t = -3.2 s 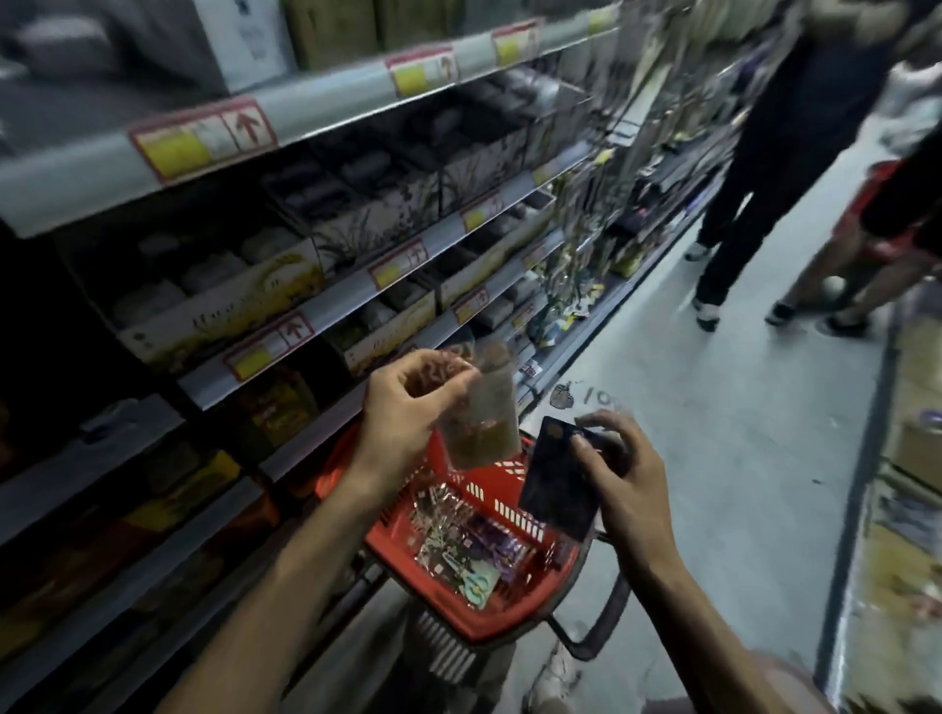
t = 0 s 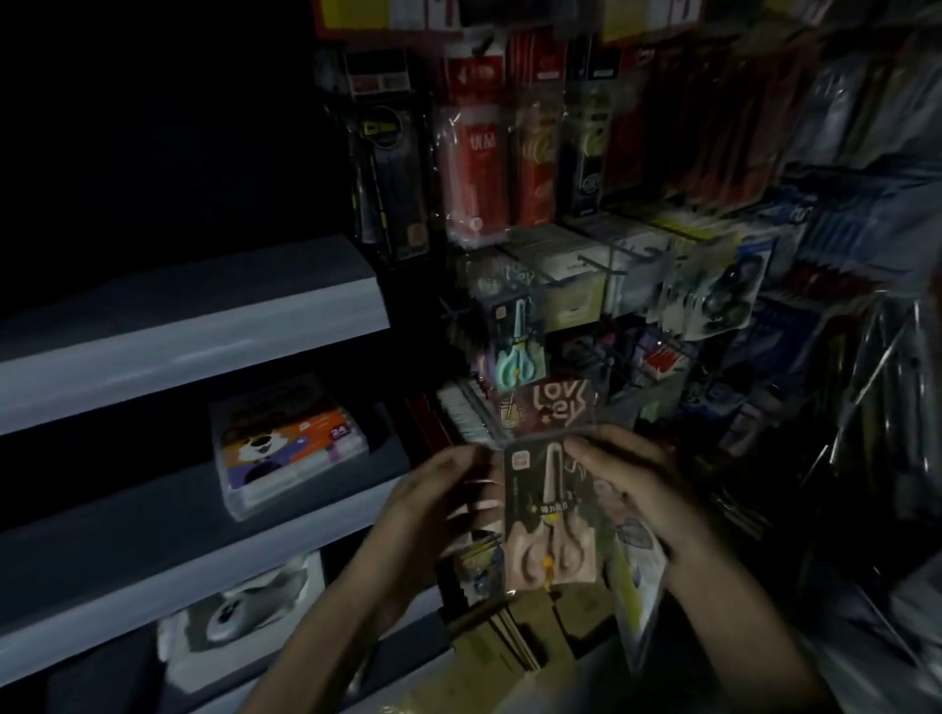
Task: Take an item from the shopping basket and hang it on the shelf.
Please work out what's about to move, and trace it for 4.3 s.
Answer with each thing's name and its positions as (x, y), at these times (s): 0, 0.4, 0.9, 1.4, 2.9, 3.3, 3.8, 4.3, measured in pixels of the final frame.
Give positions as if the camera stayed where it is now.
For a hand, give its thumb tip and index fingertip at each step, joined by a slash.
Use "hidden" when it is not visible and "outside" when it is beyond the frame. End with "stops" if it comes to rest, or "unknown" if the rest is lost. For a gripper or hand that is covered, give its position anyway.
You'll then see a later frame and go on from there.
pack of pink scissors: (549, 493) (569, 425) (606, 393) (575, 362) (553, 344) (546, 340) stops
pack of purple scissors: (637, 581) (635, 490) (655, 451) (624, 413) (591, 385) (586, 383) (599, 388) (598, 419)
left hand: (474, 454)/(505, 459) (529, 408)/(530, 407) (548, 333)/(535, 318) (547, 307)/(546, 284) (543, 324)/(544, 287) (513, 357)/(518, 338) (517, 370)/(519, 369) (523, 379)/(523, 379)
right hand: (570, 444)/(557, 439) (586, 388)/(577, 388) (608, 361)/(601, 359) (576, 331)/(573, 335) (554, 303)/(553, 315) (552, 305)/(549, 306) (553, 313)/(548, 313) (562, 360)/(566, 359)

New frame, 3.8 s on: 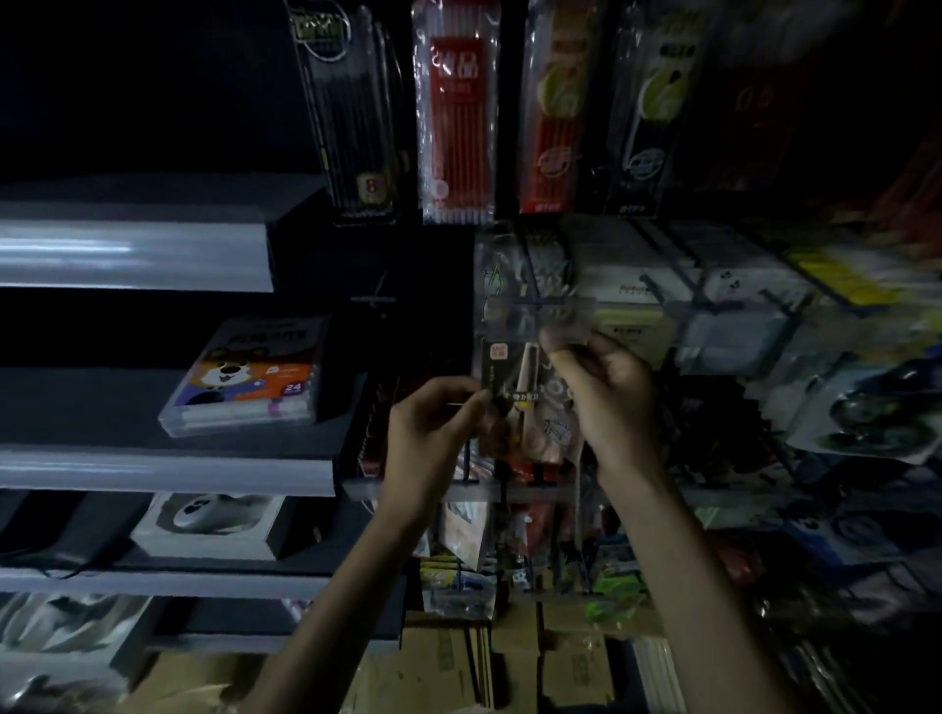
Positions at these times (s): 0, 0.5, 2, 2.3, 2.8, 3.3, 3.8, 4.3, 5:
pack of pink scissors: (525, 375) (524, 373) (518, 344) (518, 342) (519, 344) stops
pack of purple scissors: (580, 464) (561, 504) (539, 462) (538, 462) (536, 462) (561, 477) (549, 511) (531, 486) (563, 458)
left hand: (480, 397)/(485, 397) (487, 411)/(486, 412) (501, 376)/(487, 382) (503, 367)/(484, 373) (498, 385)/(476, 378) (485, 410)/(474, 404) (530, 512)/(532, 513) (489, 447)/(498, 443) (504, 352)/(507, 355)
right hand: (554, 342)/(552, 339) (547, 407)/(558, 407) (518, 371)/(540, 397) (519, 362)/(545, 398) (519, 364)/(545, 390) (582, 381)/(591, 384) (596, 397)/(558, 411) (563, 445)/(558, 444) (580, 423)/(579, 421)

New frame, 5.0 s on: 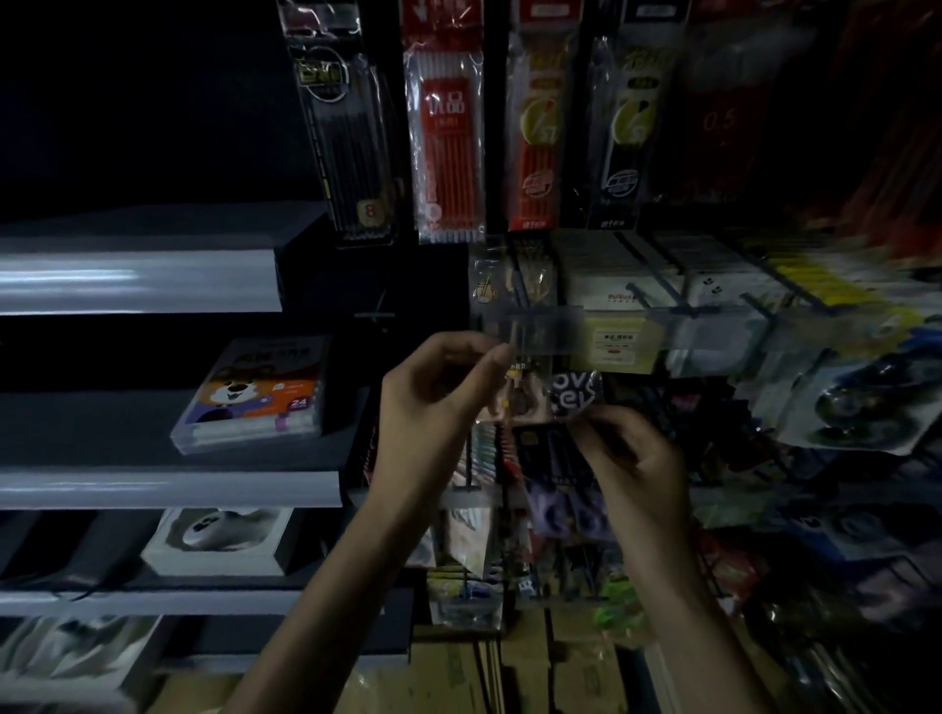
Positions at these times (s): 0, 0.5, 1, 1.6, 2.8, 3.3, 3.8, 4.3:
pack of purple scissors: (559, 456) (532, 401) (521, 384) (521, 380) (523, 379) (519, 371) (518, 355) (512, 356)
left hand: (498, 356)/(502, 359) (464, 330)/(485, 314) (478, 351)/(489, 312) (472, 357)/(479, 326) (487, 409)/(480, 393) (483, 396)/(478, 391) (483, 377)/(478, 371) (492, 387)/(475, 377)
right hand: (575, 423)/(573, 421) (557, 357)/(550, 353) (545, 335)/(541, 331) (542, 340)/(543, 337) (545, 404)/(564, 378) (535, 393)/(557, 374) (530, 373)/(552, 359) (522, 380)/(563, 354)

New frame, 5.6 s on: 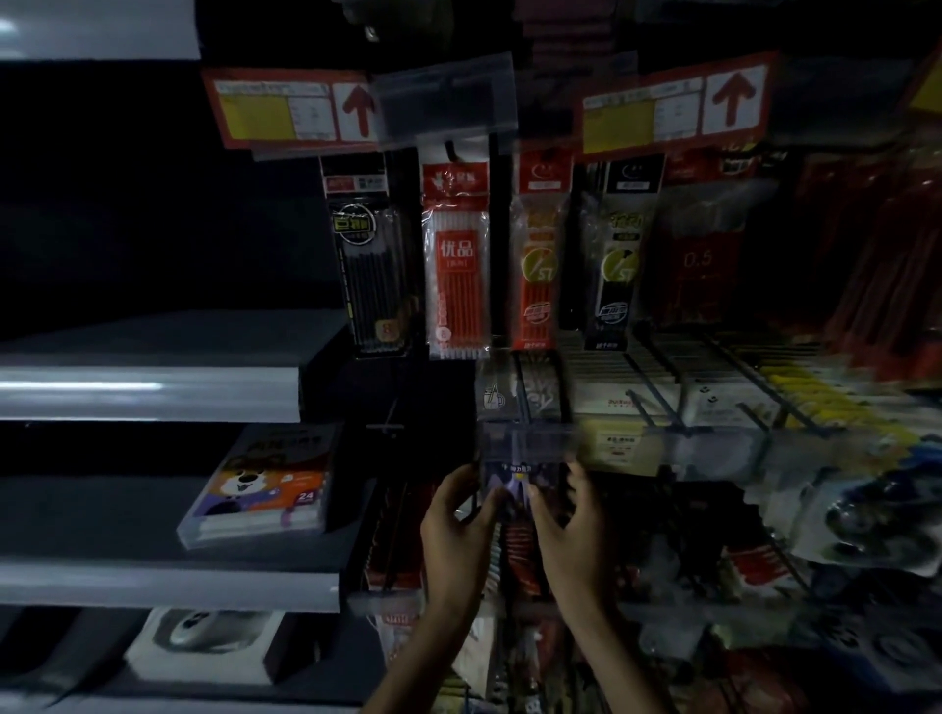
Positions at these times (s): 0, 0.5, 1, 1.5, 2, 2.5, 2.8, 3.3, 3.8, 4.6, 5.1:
left hand: (501, 486)/(478, 466) (480, 535)/(463, 502) outside outside unknown
right hand: (532, 483)/(567, 453) (536, 550)/(571, 505) outside/(251, 702) outside unknown

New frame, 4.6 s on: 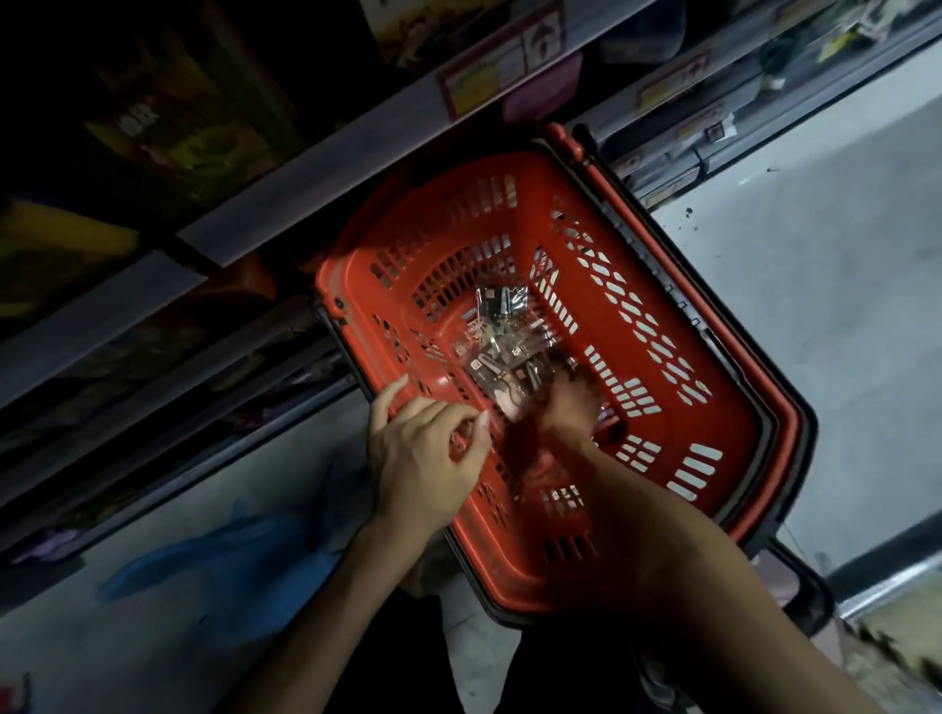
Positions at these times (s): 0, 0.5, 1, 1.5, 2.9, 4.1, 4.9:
pack of purple scissors: (552, 395) (552, 393) (533, 378) (537, 470) outside hidden hidden
pack of green scissors: (542, 400) (543, 399) (574, 376) (638, 495) outside outside hidden
left hand: (480, 408)/(474, 422) (478, 408)/(471, 424) (481, 410)/(480, 413) (571, 457)/(565, 420) outside unknown
right hand: (537, 403)/(562, 376) (559, 415)/(560, 386) (548, 395)/(582, 376) (594, 537)/(635, 464) unknown

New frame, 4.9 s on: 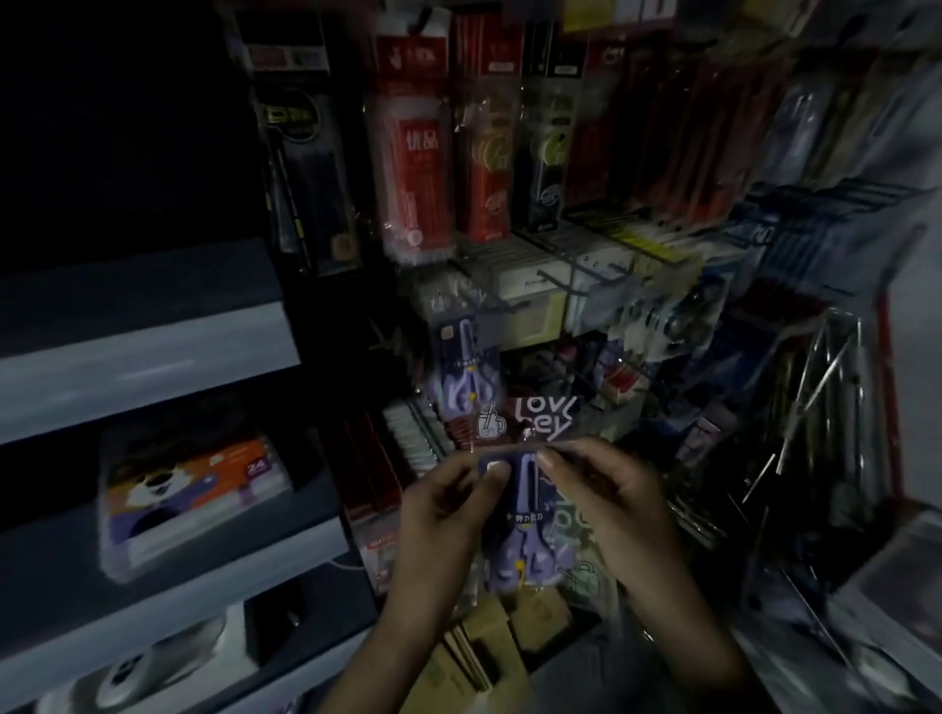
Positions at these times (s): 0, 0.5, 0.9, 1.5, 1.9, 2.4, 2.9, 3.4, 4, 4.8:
pack of purple scissors: (527, 501) (547, 433) (551, 422) (525, 403) (504, 383) (501, 379) (498, 377) (487, 371) (493, 371) (471, 355)
pack of green scissors: (592, 567) (600, 481) (599, 467) (576, 454) (540, 427) (529, 423) (521, 415) (530, 417) (553, 466) (526, 452)
left hand: (499, 468)/(516, 465) (506, 419)/(518, 420) (478, 364)/(472, 351) (500, 334)/(513, 310) (490, 343)/(497, 311) (497, 341)/(499, 309) (492, 342)/(498, 312) (461, 394)/(453, 373) (481, 408)/(475, 400) (463, 391)/(458, 387)
right hand: (550, 456)/(537, 458) (561, 394)/(554, 394) (555, 376)/(557, 377) (537, 362)/(542, 357) (515, 335)/(519, 335) (514, 330)/(517, 334) (506, 328)/(516, 331) (505, 335)/(505, 335) (517, 384)/(514, 368) (494, 375)/(498, 367)

